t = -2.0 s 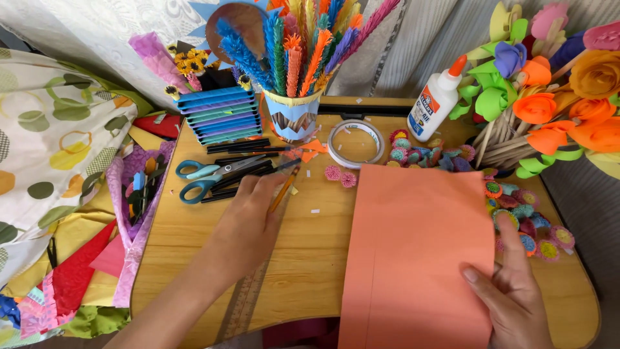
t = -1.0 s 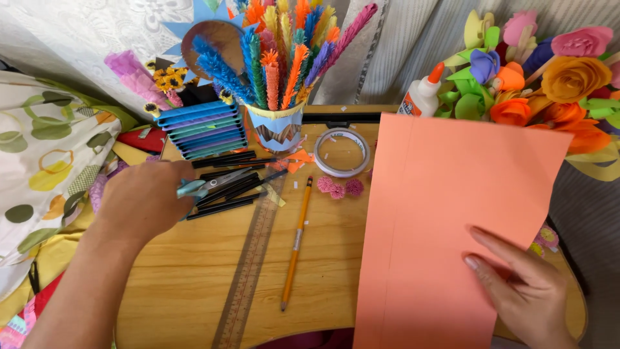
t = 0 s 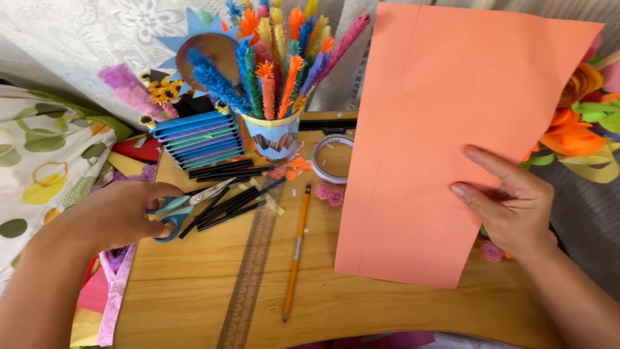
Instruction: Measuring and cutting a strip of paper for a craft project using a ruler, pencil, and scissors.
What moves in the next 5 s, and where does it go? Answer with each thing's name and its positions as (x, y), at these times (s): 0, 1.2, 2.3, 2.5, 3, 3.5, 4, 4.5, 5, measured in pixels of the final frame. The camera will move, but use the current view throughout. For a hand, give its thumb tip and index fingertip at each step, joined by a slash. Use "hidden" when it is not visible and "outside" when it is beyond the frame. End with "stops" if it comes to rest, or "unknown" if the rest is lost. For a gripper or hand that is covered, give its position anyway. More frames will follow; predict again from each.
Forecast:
teal-handled scissors: (182, 207) (328, 224) (357, 238) stops
salmon-orange paper sheet: (441, 143) (524, 120) (514, 84) (509, 86) (505, 93) (504, 93) (505, 95) (507, 94) (497, 94)
left hand: (167, 230)/(183, 195) (311, 259)/(324, 229) (363, 275)/(357, 238) (363, 274)/(356, 238) (365, 274)/(356, 241) (364, 274)/(355, 244) (363, 271)/(355, 245) (364, 268)/(354, 253) (364, 270)/(361, 235)
right hand: (457, 189)/(473, 153) (535, 158)/(566, 136) (545, 98)/(592, 61) (539, 101)/(584, 66) (535, 106)/(579, 74) (534, 108)/(580, 76) (534, 108)/(577, 76) (536, 110)/(580, 77) (522, 115)/(556, 82)

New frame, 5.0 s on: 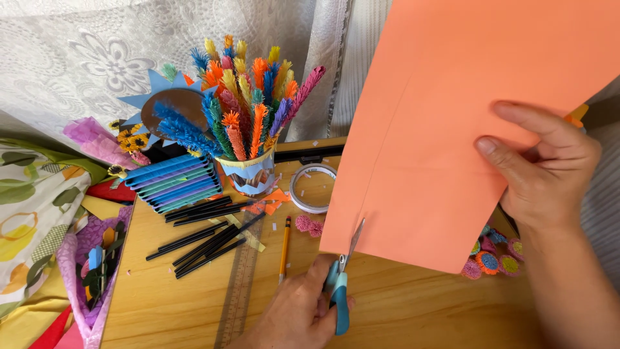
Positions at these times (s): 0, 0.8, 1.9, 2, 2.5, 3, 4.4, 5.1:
salmon-orange paper sheet: (455, 121) (450, 123) (437, 133) (437, 132) (426, 132) (422, 134) (414, 137) (401, 141)
left hand: (349, 303)/(343, 265) (348, 300)/(345, 257) (351, 299)/(329, 294) (351, 298)/(329, 296) (348, 298)/(328, 299) (346, 293)/(324, 297) (336, 294)/(343, 291) (342, 284)/(331, 283)
right hand: (480, 140)/(505, 108) (474, 142)/(498, 111) (461, 153)/(480, 124) (461, 153)/(481, 124) (453, 165)/(470, 134) (447, 170)/(463, 138) (436, 180)/(448, 149) (426, 191)/(433, 159)

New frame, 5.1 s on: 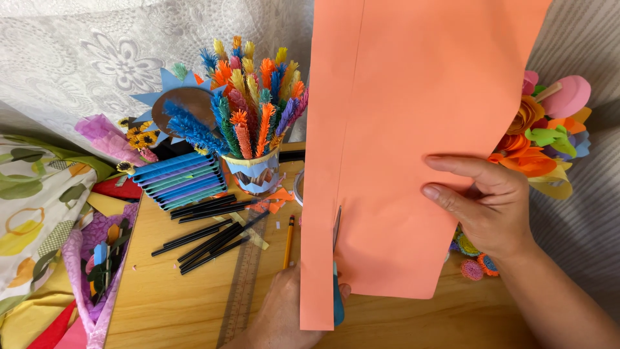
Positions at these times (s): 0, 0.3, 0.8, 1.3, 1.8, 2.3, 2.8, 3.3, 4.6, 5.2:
salmon-orange paper sheet: (402, 143) (404, 143) (395, 145) (394, 150) (384, 165) (387, 164) (387, 186) (400, 193) (389, 209) (382, 220)
left hand: (342, 285)/(330, 283) (341, 284)/(337, 283) (340, 285)/(334, 286) (347, 283)/(339, 284) (344, 284)/(335, 283) (344, 285)/(336, 283) (345, 287)/(337, 283) (351, 290)/(343, 284) (344, 293)/(337, 285) (344, 294)/(338, 283)
right hand: (426, 193)/(433, 161) (428, 192)/(435, 161) (422, 198)/(427, 168) (420, 202)/(425, 172) (413, 213)/(414, 187) (413, 211)/(413, 184) (415, 234)/(412, 202) (418, 240)/(418, 206) (413, 252)/(410, 211) (409, 260)/(405, 220)

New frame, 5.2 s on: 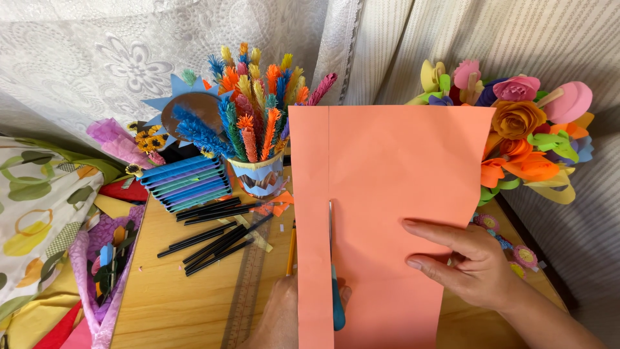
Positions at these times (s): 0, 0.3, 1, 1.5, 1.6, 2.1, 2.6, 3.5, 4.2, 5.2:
teal-handled scissors: (335, 269) (336, 267) (342, 276) (344, 274) (344, 275) (341, 276) (343, 278) (349, 286) (350, 284) (351, 279)
salmon-orange paper sheet: (386, 225) (393, 226) (394, 244) (397, 243) (397, 243) (389, 252) (403, 250) (397, 272) (401, 272) (394, 281)
left hand: (348, 299)/(342, 288) (347, 300)/(342, 288) (339, 303)/(335, 290) (343, 306)/(338, 291) (343, 307)/(339, 292) (343, 309)/(339, 293) (328, 310)/(326, 292) (324, 312)/(324, 292) (331, 313)/(337, 284) (334, 312)/(336, 286)
right hand: (413, 266)/(409, 225) (423, 270)/(414, 234) (433, 257)/(434, 211) (436, 252)/(437, 208) (435, 252)/(437, 208) (429, 263)/(428, 218) (485, 258)/(481, 183) (399, 221)/(378, 202) (398, 227)/(378, 206) (383, 242)/(359, 221)

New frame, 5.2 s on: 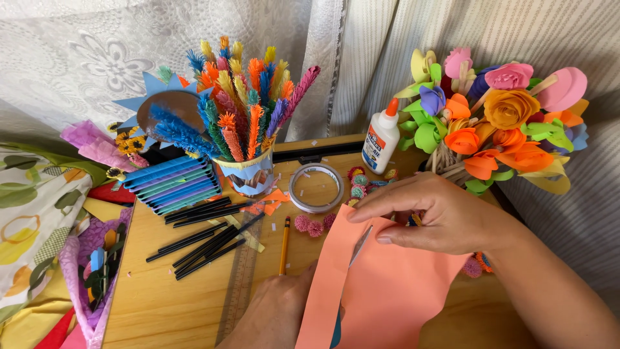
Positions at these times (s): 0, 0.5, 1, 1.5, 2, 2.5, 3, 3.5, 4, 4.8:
teal-handled scissors: (346, 277) (346, 274) (354, 264) (357, 255) (364, 249) (277, 241) (239, 240) (234, 244) stops
salmon-orange paper sheet: (386, 283) (385, 283) (392, 289) (397, 293) (397, 301) outside stops
salmon-orange paper strip: hidden hidden hidden hidden (331, 289) (429, 337) (447, 326) (460, 311) (432, 293) (343, 279)
left hand: (329, 311)/(331, 284) (329, 309)/(329, 292) (335, 316)/(334, 285) (338, 320)/(344, 272) (325, 314)/(332, 286) (264, 271)/(248, 253) (228, 270)/(210, 264) outside (324, 284)/(332, 285) (304, 271)/(304, 273)
right hand: (377, 238)/(352, 218) (374, 240)/(348, 220) (373, 236)/(349, 222) (370, 241)/(347, 226) (379, 249)/(354, 228) (483, 328)/(462, 299) (475, 291)/(471, 257) (551, 227)/(570, 217) (551, 300)/(545, 276) (343, 284)/(338, 265)

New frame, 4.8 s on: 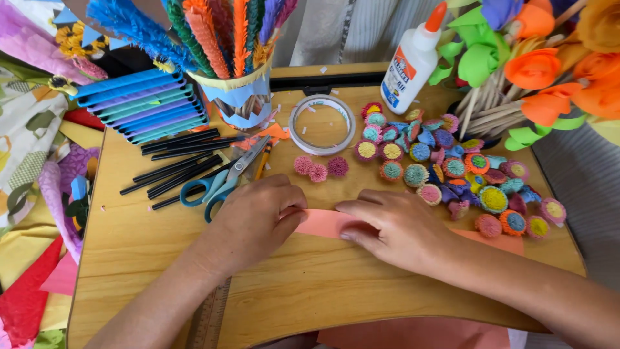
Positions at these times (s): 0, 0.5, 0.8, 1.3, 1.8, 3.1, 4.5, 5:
left hand: (301, 214)/(301, 217) (292, 208)/(297, 215) (291, 209)/(295, 216) (294, 217)/(287, 225) (294, 219)/(288, 227) (295, 215)/(286, 225) (293, 228)/(284, 237) (267, 221)/(294, 230)
right hand: (343, 231)/(339, 211) (356, 230)/(348, 218) (362, 231)/(355, 228) (368, 234)/(351, 229) (365, 235)/(347, 229) (364, 239)/(346, 232) stops

